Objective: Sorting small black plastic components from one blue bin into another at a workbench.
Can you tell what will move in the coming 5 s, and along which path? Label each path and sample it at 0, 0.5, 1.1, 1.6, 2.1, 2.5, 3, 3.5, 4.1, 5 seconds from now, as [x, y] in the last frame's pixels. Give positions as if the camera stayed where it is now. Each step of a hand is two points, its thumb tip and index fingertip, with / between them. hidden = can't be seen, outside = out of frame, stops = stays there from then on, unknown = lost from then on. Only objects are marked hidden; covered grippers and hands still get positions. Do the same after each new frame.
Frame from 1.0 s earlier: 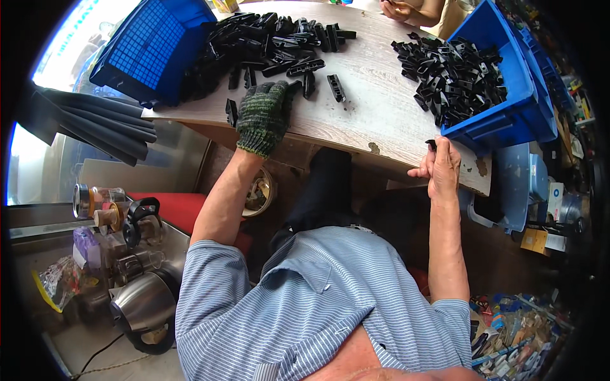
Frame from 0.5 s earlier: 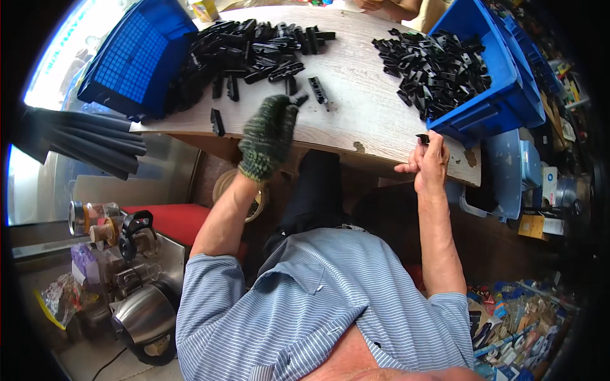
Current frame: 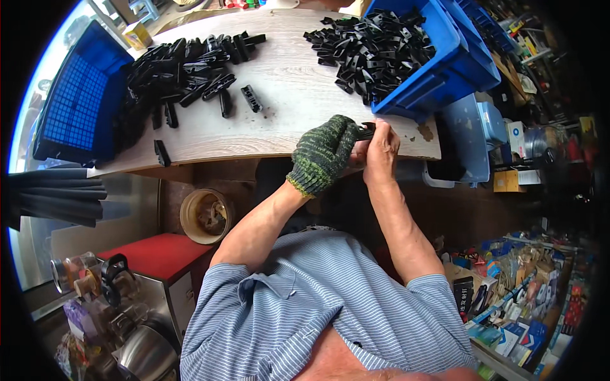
long black plastic piece: [162, 152] [162, 152] [162, 152] [162, 152] [162, 152] [162, 152] hidden hidden [306, 130] [340, 132]
small black plastic clip: hidden hidden hidden hidden hidden hidden [377, 124] [374, 126] [364, 124] [365, 131]
left hand: [352, 135]/[352, 128] [358, 141]/[354, 127] [370, 144]/[372, 130] [338, 93]/[341, 87] [367, 109]/[364, 110] [377, 139]/[372, 112] [173, 158]/[170, 136] [245, 129]/[246, 112] [295, 134]/[295, 128] [360, 138]/[361, 118]
right hand: [381, 118]/[365, 125] [385, 127]/[374, 137] [382, 126]/[375, 139] [462, 125]/[451, 130] [395, 111]/[384, 111] [379, 114]/[371, 119] [381, 113]/[370, 127] [380, 115]/[370, 130] [372, 113]/[360, 127] [367, 127]/[365, 142]

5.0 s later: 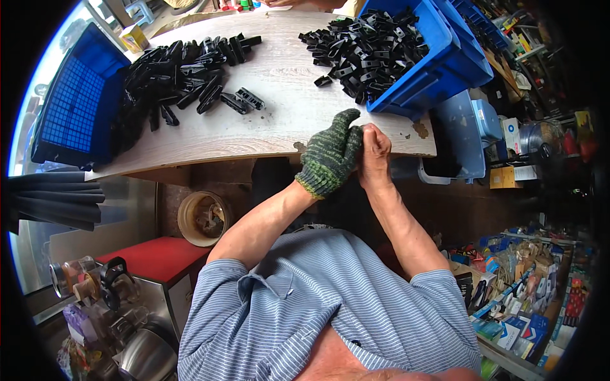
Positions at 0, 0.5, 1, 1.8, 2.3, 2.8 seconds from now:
long black plastic piece: [337, 131] [354, 133] [353, 133] [381, 133] hidden hidden
small black plastic clip: [361, 129] [361, 133] [362, 132] [393, 132] hidden hidden
left hand: [356, 136]/[357, 117] [351, 144]/[354, 123] [344, 140]/[344, 126] [335, 95]/[336, 85] [337, 85]/[333, 77] [368, 141]/[366, 121]
right hand: [363, 125]/[362, 141] [373, 119]/[356, 130] [371, 121]/[351, 136] [406, 122]/[396, 140] [422, 117]/[407, 122] [377, 124]/[364, 122]

